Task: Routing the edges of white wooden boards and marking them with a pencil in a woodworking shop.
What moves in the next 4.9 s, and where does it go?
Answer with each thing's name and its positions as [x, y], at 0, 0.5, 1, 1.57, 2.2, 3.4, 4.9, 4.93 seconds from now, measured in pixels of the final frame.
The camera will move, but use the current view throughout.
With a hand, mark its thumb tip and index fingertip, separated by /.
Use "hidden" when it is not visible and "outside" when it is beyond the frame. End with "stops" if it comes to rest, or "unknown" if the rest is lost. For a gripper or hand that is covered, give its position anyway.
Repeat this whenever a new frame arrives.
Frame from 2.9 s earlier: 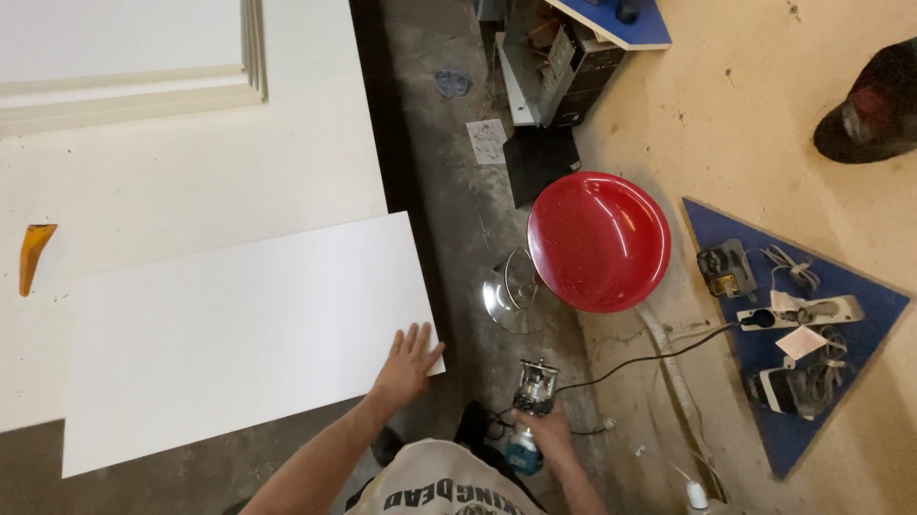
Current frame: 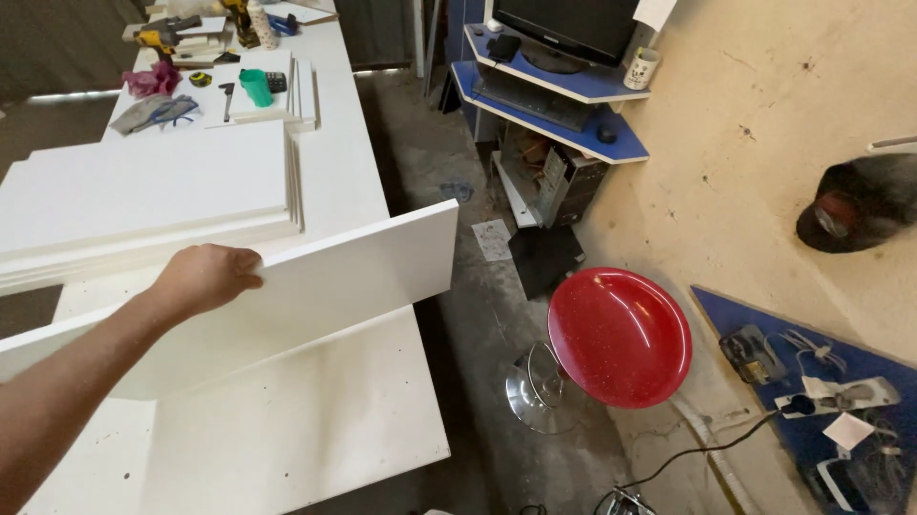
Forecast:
white wooden board: [251, 318] [241, 354] [278, 457] [300, 458] stops
teal and silver corded trim router: hidden hidden [599, 504] outside outside outside stops
left hand: [252, 279]/[225, 278] [270, 359]/[268, 343] outside/[318, 488] outside/[394, 478] outside/[461, 453] [476, 512]/[460, 455] stops

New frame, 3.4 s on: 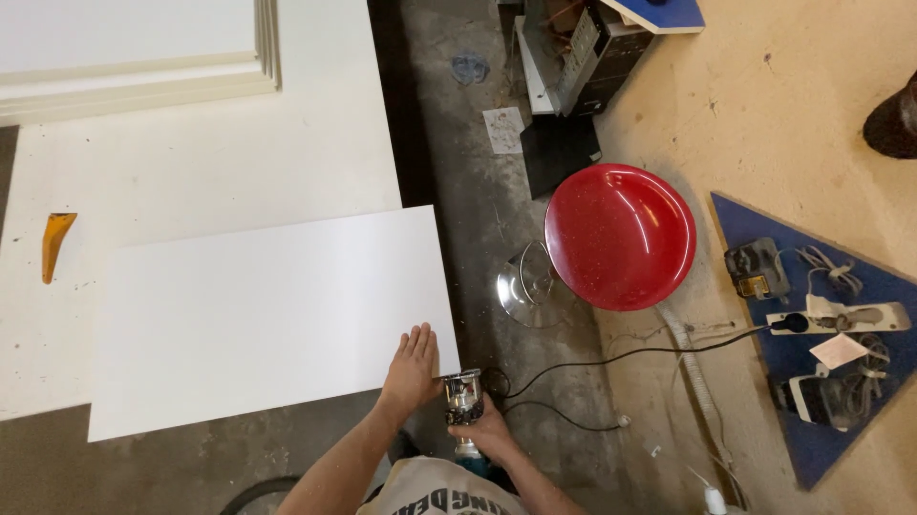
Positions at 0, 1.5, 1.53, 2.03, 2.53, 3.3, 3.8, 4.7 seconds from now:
white wooden board: [274, 318] [275, 319] [274, 319] [272, 320] [273, 320] [187, 215] [203, 234] [233, 322]
teal and silver corded trim router: [466, 421] [466, 424] [466, 424] [469, 422] [545, 418] [576, 381] [569, 366] hidden
left hand: [443, 383]/[433, 333] [442, 384]/[434, 335] [442, 385]/[434, 335] [447, 386]/[433, 335] [317, 382]/[339, 343] [265, 207]/[193, 217] [265, 183]/[196, 186] [284, 250]/[242, 260]
right hand: [448, 429]/[475, 392] [449, 429]/[471, 396] [448, 430]/[472, 395] [453, 430]/[472, 396] [525, 418]/[554, 398] [556, 387]/[584, 365] [546, 376]/[568, 348] unknown

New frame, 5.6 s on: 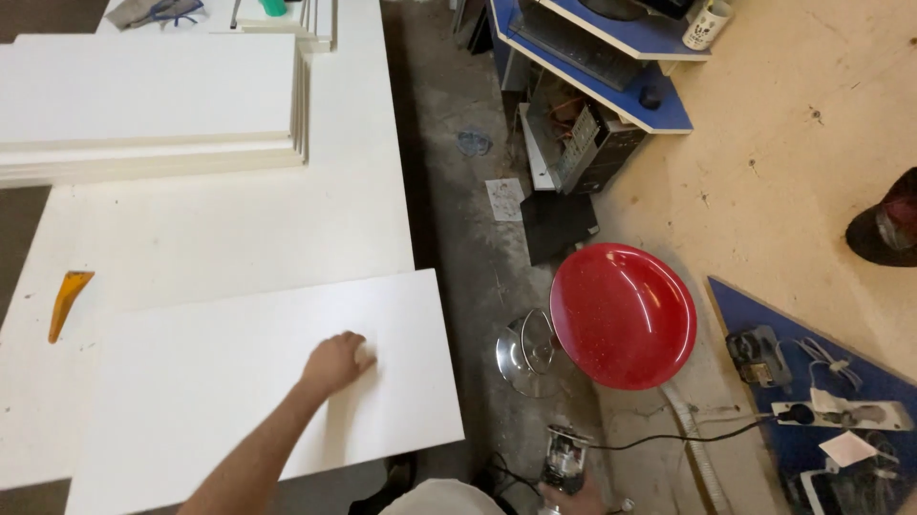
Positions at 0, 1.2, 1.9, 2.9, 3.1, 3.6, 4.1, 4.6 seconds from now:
teal and silver corded trim router: [563, 472] [476, 491] [475, 487] [473, 485] [474, 484] [474, 483] [475, 483] [501, 487]
left hand: [373, 357]/[361, 343] [449, 447]/[429, 389] [448, 445]/[429, 392] [431, 428]/[431, 393] [449, 442]/[431, 392] [448, 446]/[431, 392] [448, 441]/[430, 392] [427, 429]/[429, 392]
right hand: [537, 482]/[560, 462] [457, 495]/[484, 458] [456, 493]/[493, 454] [455, 494]/[475, 458] [456, 492]/[477, 457] [457, 493]/[477, 459] [455, 492]/[477, 453] [480, 491]/[516, 461]

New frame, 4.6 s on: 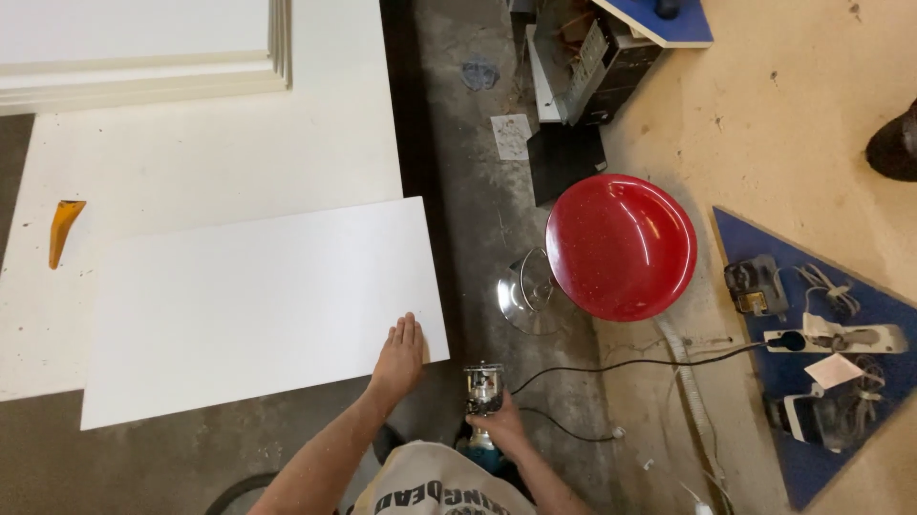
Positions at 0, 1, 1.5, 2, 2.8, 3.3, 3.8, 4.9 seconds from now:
white wooden board: [264, 308] [267, 310] [258, 315] [258, 315] [272, 303] [279, 297] [268, 301] [204, 309]
teal and silver corded trim router: [486, 413] [562, 401] [536, 376] [482, 377] [358, 139] [345, 126] [326, 114] [326, 114]
yellow-orange scraper: [63, 227] [63, 227] [63, 227] [63, 227] [63, 227] [63, 227] [63, 227] [291, 305]
left hand: [417, 361]/[418, 326] [403, 392]/[422, 377] [493, 401]/[480, 400] [471, 432]/[465, 400] unknown
right hand: [466, 417]/[504, 391] [545, 401]/[572, 378] [520, 376]/[546, 350] [461, 374]/[503, 335] [344, 149]/[367, 124] [327, 127]/[353, 115] [344, 134]/[345, 130] [246, 308]/[253, 312]

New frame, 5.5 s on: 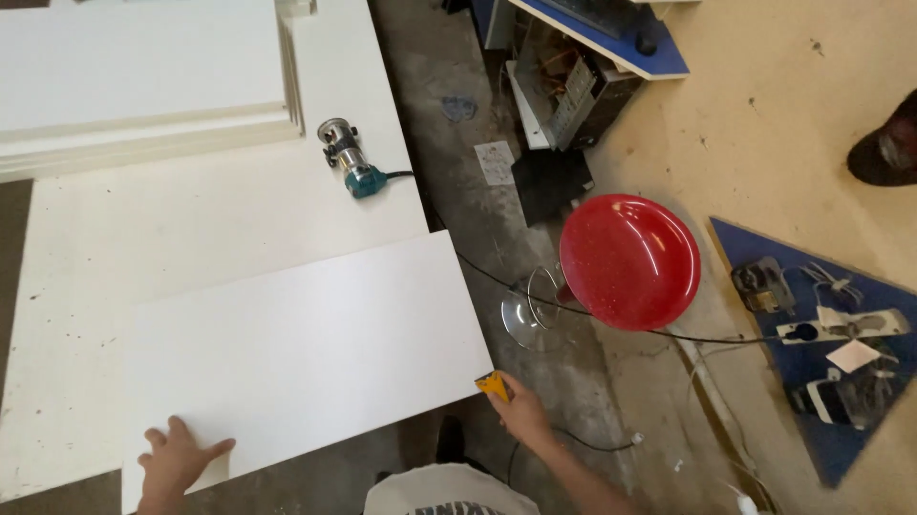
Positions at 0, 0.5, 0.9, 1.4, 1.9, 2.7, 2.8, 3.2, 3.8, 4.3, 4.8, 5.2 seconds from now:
white wooden board: [308, 360] [298, 363] [295, 363] [289, 368] [295, 364] [300, 358] [302, 358] [307, 361] [311, 356] [309, 353] [304, 351] [298, 346]
yellow-orange scraper: [496, 391] [498, 398] [499, 394] [494, 365] [481, 329] [463, 271] [461, 265] [457, 245] [433, 240] [379, 252] [325, 261] [271, 271]
left hand: [231, 439]/[172, 424] [235, 439]/[170, 421] [234, 438]/[169, 420] [235, 440]/[171, 421] [236, 438]/[174, 422] [234, 438]/[173, 422] [236, 437]/[177, 422] [241, 439]/[184, 427] [241, 438]/[186, 423] [250, 437]/[187, 418] [259, 432]/[191, 413] [260, 431]/[192, 411]
right hand: [491, 392]/[497, 372] [491, 397]/[503, 384] [491, 393]/[505, 381] [478, 363]/[497, 353] [470, 331]/[482, 322] [453, 274]/[459, 265] [451, 268]/[456, 260] [450, 247]/[455, 237] [428, 245]/[419, 233] [370, 256]/[360, 247] [310, 268]/[302, 258] [247, 279]/[241, 273]

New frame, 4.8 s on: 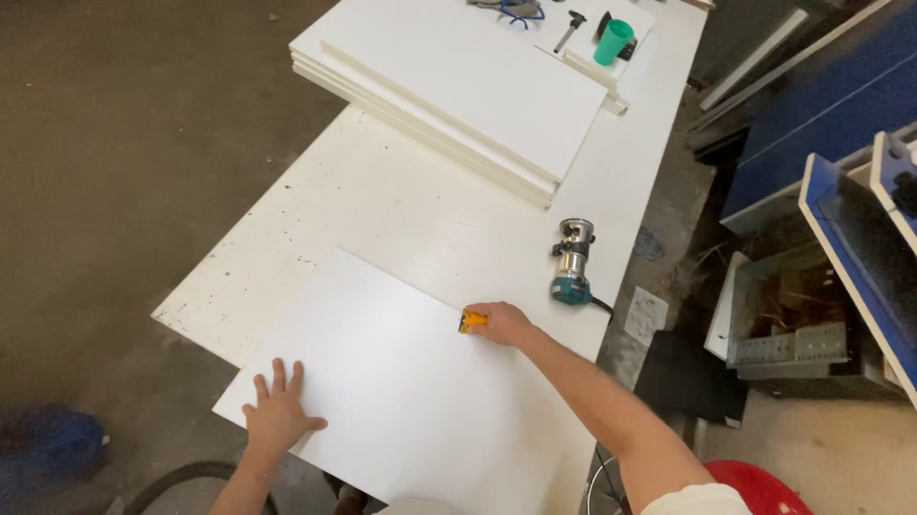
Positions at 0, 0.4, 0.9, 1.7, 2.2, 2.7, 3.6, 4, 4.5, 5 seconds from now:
white wooden board: [415, 398] [425, 393] [421, 384] [411, 365] [413, 355] [408, 361] [400, 361] [409, 383] stops
yellow-orange scraper: [476, 320] [428, 293] [382, 266] [336, 249] [318, 273] [270, 333] [241, 376] [290, 380] [482, 513] outside
left hand: [325, 423]/[296, 362] [327, 424]/[298, 362] [327, 425]/[301, 362] [321, 422]/[297, 360] [327, 422]/[301, 360] [296, 438]/[255, 424] [275, 437]/[269, 411] [273, 382]/[271, 394] unknown
right hand: [470, 328]/[467, 310] [422, 299]/[418, 286] [375, 274]/[372, 264] [327, 260]/[321, 247] [315, 286]/[305, 275] [267, 341]/[253, 340] [244, 386]/[224, 387] [282, 393]/[263, 373] outside/[475, 481] outside

